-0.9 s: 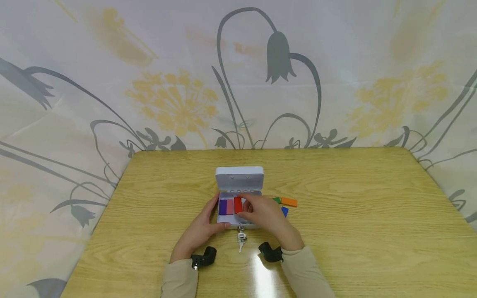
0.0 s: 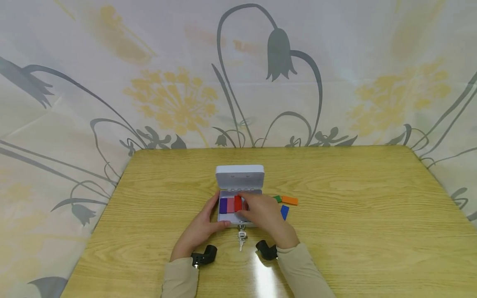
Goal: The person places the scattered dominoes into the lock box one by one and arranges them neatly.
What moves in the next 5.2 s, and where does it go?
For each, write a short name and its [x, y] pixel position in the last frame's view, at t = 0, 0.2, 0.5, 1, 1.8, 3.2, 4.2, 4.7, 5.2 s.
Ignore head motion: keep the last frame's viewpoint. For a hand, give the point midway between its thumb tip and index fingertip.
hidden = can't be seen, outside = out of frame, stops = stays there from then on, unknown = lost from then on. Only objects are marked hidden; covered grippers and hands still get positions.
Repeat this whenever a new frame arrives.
right hand: [240, 204] [240, 204] [237, 205] [239, 203] [239, 205] [240, 199] [273, 187] [285, 188] [295, 190]

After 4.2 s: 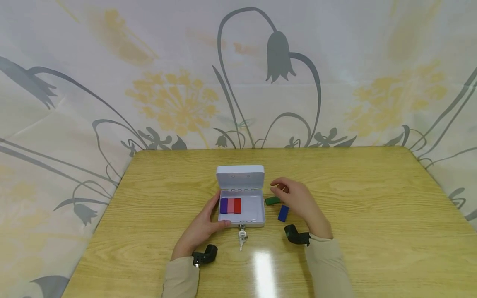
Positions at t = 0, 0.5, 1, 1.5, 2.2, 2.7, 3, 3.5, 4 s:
right hand: [272, 187] [284, 189] [295, 190] [293, 193] [285, 194] [287, 192] [289, 192] stops

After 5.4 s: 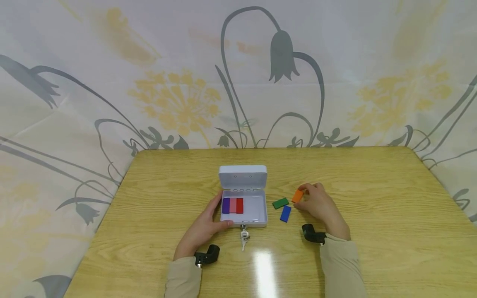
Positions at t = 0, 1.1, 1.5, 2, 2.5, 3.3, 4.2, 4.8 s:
orange domino: [297, 196] [291, 192] [288, 193] [282, 195] [277, 194] [263, 199] [252, 201] [248, 203]
right hand: [298, 196] [291, 192] [288, 194] [283, 195] [278, 194] [264, 200] [252, 203] [249, 204]

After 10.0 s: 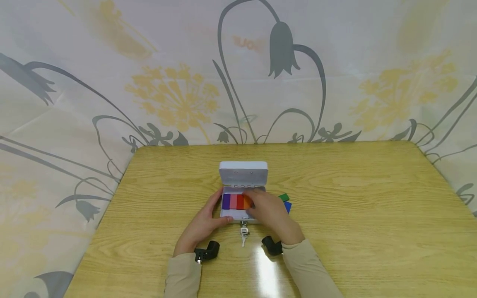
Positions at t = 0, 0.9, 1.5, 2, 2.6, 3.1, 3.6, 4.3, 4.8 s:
right hand: [246, 201] [248, 200] [254, 195] [266, 190] [275, 189] [279, 195] [285, 203] [287, 204] [287, 207]

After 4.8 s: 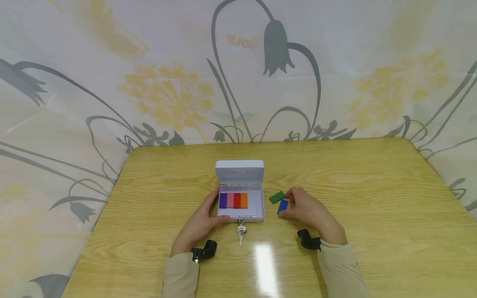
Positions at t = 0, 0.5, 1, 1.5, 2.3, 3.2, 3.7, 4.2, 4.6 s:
blue domino: [283, 206] [283, 207] [283, 207] [284, 205] [283, 199] [274, 198] [269, 198] [262, 198] [259, 199]
right hand: [284, 205] [283, 208] [284, 208] [285, 207] [284, 201] [274, 200] [269, 199] [264, 199] [260, 201]

